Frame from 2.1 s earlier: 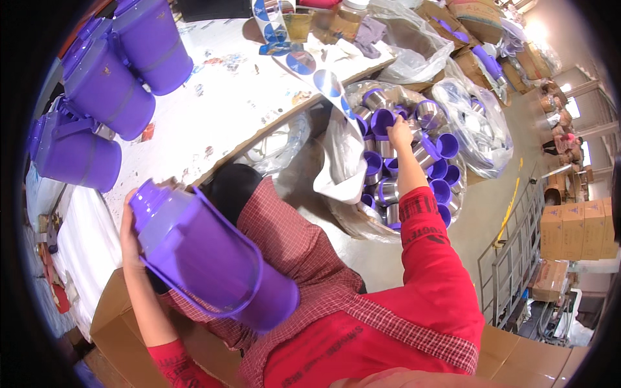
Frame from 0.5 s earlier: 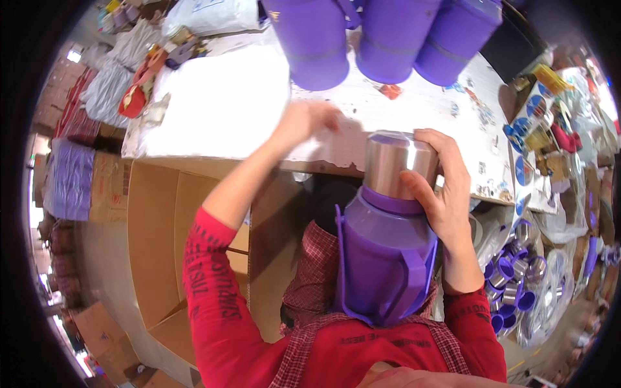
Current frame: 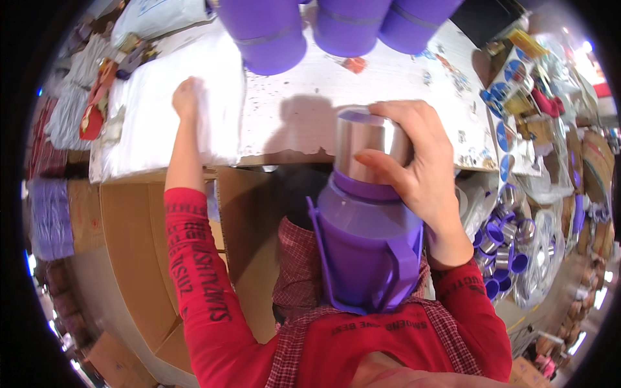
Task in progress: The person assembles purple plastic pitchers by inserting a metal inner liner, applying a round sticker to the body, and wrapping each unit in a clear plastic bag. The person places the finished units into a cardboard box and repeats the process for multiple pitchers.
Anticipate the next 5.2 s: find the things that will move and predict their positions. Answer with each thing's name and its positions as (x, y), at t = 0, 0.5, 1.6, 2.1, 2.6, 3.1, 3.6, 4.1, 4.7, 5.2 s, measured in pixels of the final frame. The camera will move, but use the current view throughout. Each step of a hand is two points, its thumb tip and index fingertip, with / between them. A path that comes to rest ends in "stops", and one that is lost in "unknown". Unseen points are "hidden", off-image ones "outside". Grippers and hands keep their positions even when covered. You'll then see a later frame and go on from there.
purple pitcher: (369, 242) (370, 239) (351, 245) (187, 199) (203, 248) (195, 203) (176, 205) stops
purple pitcher: (262, 34) (262, 34) (262, 34) (262, 34) (262, 34) (262, 34) (234, 40) (346, 228) (357, 245) (357, 245)
steel cup lid with purple rim: (371, 150) (368, 147) (375, 165) (95, 277) (179, 264) (182, 201) (164, 204) hidden hidden hidden
clear plastic bag: (209, 112) (238, 94) (354, 226) (181, 205) (196, 253) (190, 202) (173, 202) stops
strip of round stickers: (503, 141) (503, 141) (503, 141) (503, 141) (503, 141) (503, 141) (503, 141) (503, 141) (467, 149) (454, 153)
left hand: (192, 79)/(196, 79) (227, 73)/(241, 73) (355, 168)/(353, 125) (175, 272)/(166, 258) (204, 261)/(207, 268) (209, 215)/(205, 216) (199, 216)/(197, 208) (324, 142)/(332, 112) (469, 188)/(459, 165) (474, 191)/(481, 175)
right hand: (369, 160)/(380, 114) (373, 126)/(375, 100) (376, 310)/(367, 304) (336, 236)/(342, 195) (354, 170)/(346, 153) (342, 53)/(322, 18) (333, 6)/outside (493, 150)/(504, 136) (495, 181)/(499, 164) (492, 181)/(499, 172)

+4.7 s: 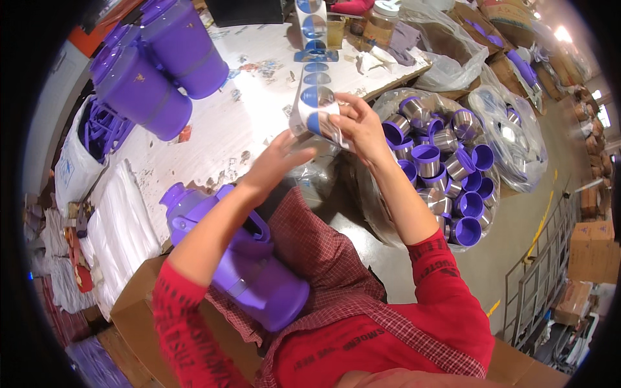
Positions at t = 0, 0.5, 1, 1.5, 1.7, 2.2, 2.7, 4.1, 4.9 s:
purple pitcher: (243, 262) (243, 262) (243, 262) (231, 273) (225, 275) (234, 263) (243, 258) (225, 263) (208, 255)
strip of round stickers: (316, 112) (310, 124) (327, 118) (333, 107) stops
round blue and red sticker: (322, 124) (306, 135) (319, 158) (319, 346) (275, 313) (275, 300) (277, 291) hidden hidden
left hand: (299, 150)/(293, 137) (307, 148)/(312, 128) (320, 151)/(326, 146) (235, 291)/(240, 262) (254, 324)/(246, 295) (264, 313)/(237, 288) (253, 302)/(235, 289) (140, 229)/(147, 179) (148, 190)/(152, 181)
right hand: (334, 118)/(336, 99) (319, 124)/(321, 110) (335, 150)/(338, 143) (337, 332)/(339, 319) (291, 298)/(298, 297) (289, 286)/(296, 285) (291, 267)/(301, 263) (179, 162)/(183, 153) (184, 188)/(177, 165)

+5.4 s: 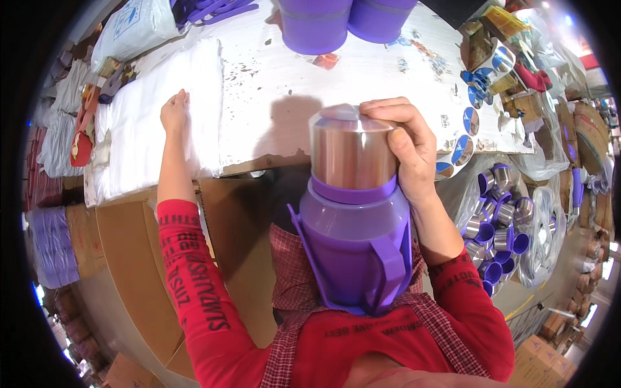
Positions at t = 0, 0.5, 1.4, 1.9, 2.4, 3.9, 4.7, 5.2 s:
purple pitcher: (355, 238) (351, 244) (354, 236) (346, 250) (154, 246) hidden hidden hidden
purple pitcher: (315, 24) (315, 24) (315, 24) (315, 24) (315, 24) (319, 217) (305, 215) (297, 208)
steel cup lid with purple rim: (353, 153) (351, 152) (348, 134) (323, 169) (197, 330) hidden hidden hidden
clear plastic bag: (194, 112) (198, 112) (341, 169) (346, 241) (153, 234) hidden hidden hidden
strip of round stickers: (467, 136) (467, 136) (467, 136) (467, 136) (467, 136) (467, 136) (440, 140) (448, 131)
left hand: (184, 90)/(190, 94) (188, 87)/(198, 89) (277, 254)/(280, 248) (331, 191)/(344, 167) (167, 316)/(152, 310) (207, 111)/(220, 78) (256, 116)/(275, 118) (212, 137)/(221, 127)
right hand: (393, 131)/(372, 115) (357, 131)/(348, 110) (419, 224)/(415, 224) (403, 313)/(393, 312) (461, 120)/(451, 116) (235, 55)/(234, 46) (437, 168)/(444, 165) (440, 168)/(444, 165)

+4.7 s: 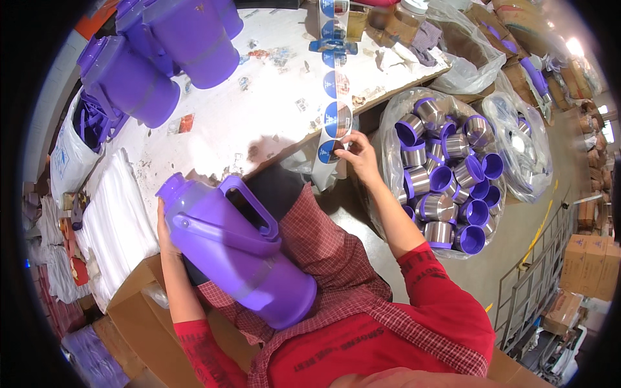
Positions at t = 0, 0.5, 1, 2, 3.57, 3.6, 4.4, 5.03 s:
purple pitcher: (238, 252) (238, 247) (233, 268) (239, 253) (230, 270) (227, 270) (238, 258) (255, 253)
steel cup lid with purple rim: hidden hidden hidden hidden (169, 182) (164, 186) (179, 194) (173, 200)
clear plastic bag: hidden hidden hidden hidden hidden hidden (134, 201) (166, 170)
strip of round stickers: (335, 118) (336, 109) (344, 109) stops
round blue and red sticker: (337, 119) (335, 114) (327, 296) (277, 298) hidden hidden hidden hidden
left hand: (158, 198)/(176, 190) (145, 225)/(151, 214) (240, 313)/(230, 288) (266, 301)/(235, 281) (148, 215)/(145, 176) (150, 217)/(145, 177) (123, 185)/(124, 186) (191, 190)/(194, 183)
right hand: (337, 148)/(344, 141) (336, 147)/(338, 142) (340, 292)/(346, 261) (290, 285)/(293, 265) (173, 148)/(172, 139) (171, 155)/(166, 143) (186, 182)/(178, 157) (213, 154)/(208, 159)

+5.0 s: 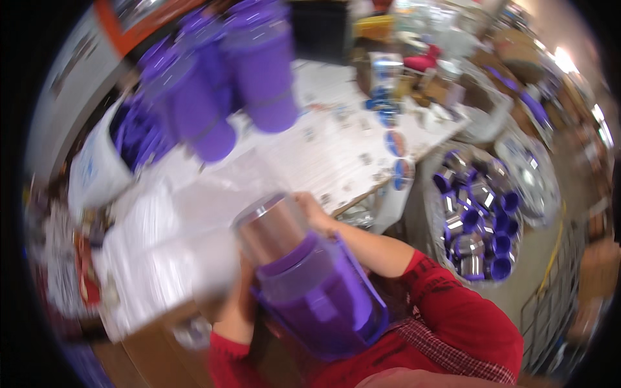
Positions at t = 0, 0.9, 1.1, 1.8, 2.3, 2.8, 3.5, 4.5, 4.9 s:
purple pitcher: (318, 296) (318, 296) (334, 296) (221, 383) (291, 342) hidden hidden hidden hidden
purple pitcher: (189, 102) (189, 102) (189, 102) (189, 102) (189, 102) (201, 137) (308, 297) (314, 315) (313, 301)
steel cup lid with purple rim: (274, 231) (274, 231) (263, 266) (158, 368) hidden hidden hidden hidden hidden
clear plastic bag: (228, 209) (298, 275) (327, 295) (208, 385) (284, 338) hidden hidden hidden hidden
round blue and red sticker: (403, 175) (403, 175) (403, 175) hidden hidden hidden (402, 175) (387, 329) (351, 342)
left hand: (255, 233)/(254, 226) (308, 364)/(311, 358) (285, 296)/(280, 274) outside (285, 347)/(285, 346) (237, 349)/(235, 345) (235, 231)/(236, 216) (346, 371)/(315, 328) (338, 350)/(311, 331)
right hand: (283, 198)/(276, 203) (401, 347)/(400, 342) (429, 339)/(427, 338) (321, 190)/(317, 187) (265, 135)/(259, 122) (215, 91)/(227, 83) (396, 161)/(397, 148) (407, 312)/(411, 310) (367, 326)/(373, 324)

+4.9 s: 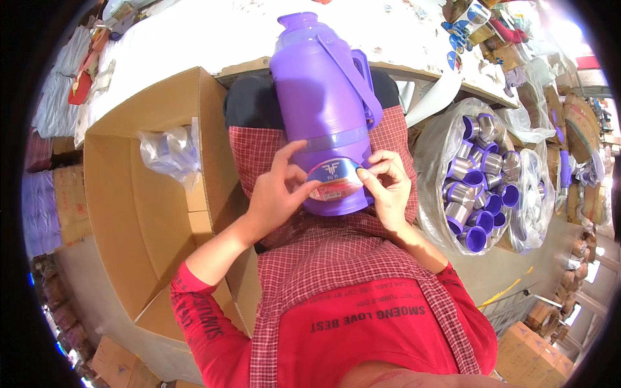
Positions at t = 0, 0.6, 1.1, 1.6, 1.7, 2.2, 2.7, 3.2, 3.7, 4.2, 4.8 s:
purple pitcher: (322, 112) (325, 112) (327, 109) (311, 120) (317, 125) (348, 109) (339, 115) (351, 108) (340, 110) stops
steel cup lid with purple rim: hidden hidden hidden (460, 154) (457, 154) (381, 9) (337, 21) (347, 14) (343, 28) (330, 30) (330, 30)
clear plastic bag: hidden hidden hidden hidden hidden hidden hidden (202, 39) (247, 12) (339, 27) (337, 83)
round blue and red sticker: (335, 179) (327, 171) (329, 167) hidden hidden hidden hidden hidden hidden hidden hidden
left hand: (314, 185)/(299, 144) (310, 174)/(292, 134) (284, 87)/(270, 60) (291, 15)/(303, 19) (296, 22)/(301, 27) (331, 7)/(325, 5) (322, 19)/(311, 4) (199, 21)/(191, 24) (256, 5)/(265, 10) (261, 54)/(267, 59) (258, 147)/(267, 145)
right hand: (359, 173)/(365, 176) (354, 171)/(363, 172) (336, 210)/(331, 159) (449, 167)/(467, 161) (442, 166)/(461, 163) (397, 41)/(411, 3) (369, 15)/(353, 0) (354, 20)/outside outside/(338, 5) (402, 86)/(395, 92) (366, 219)/(355, 210)

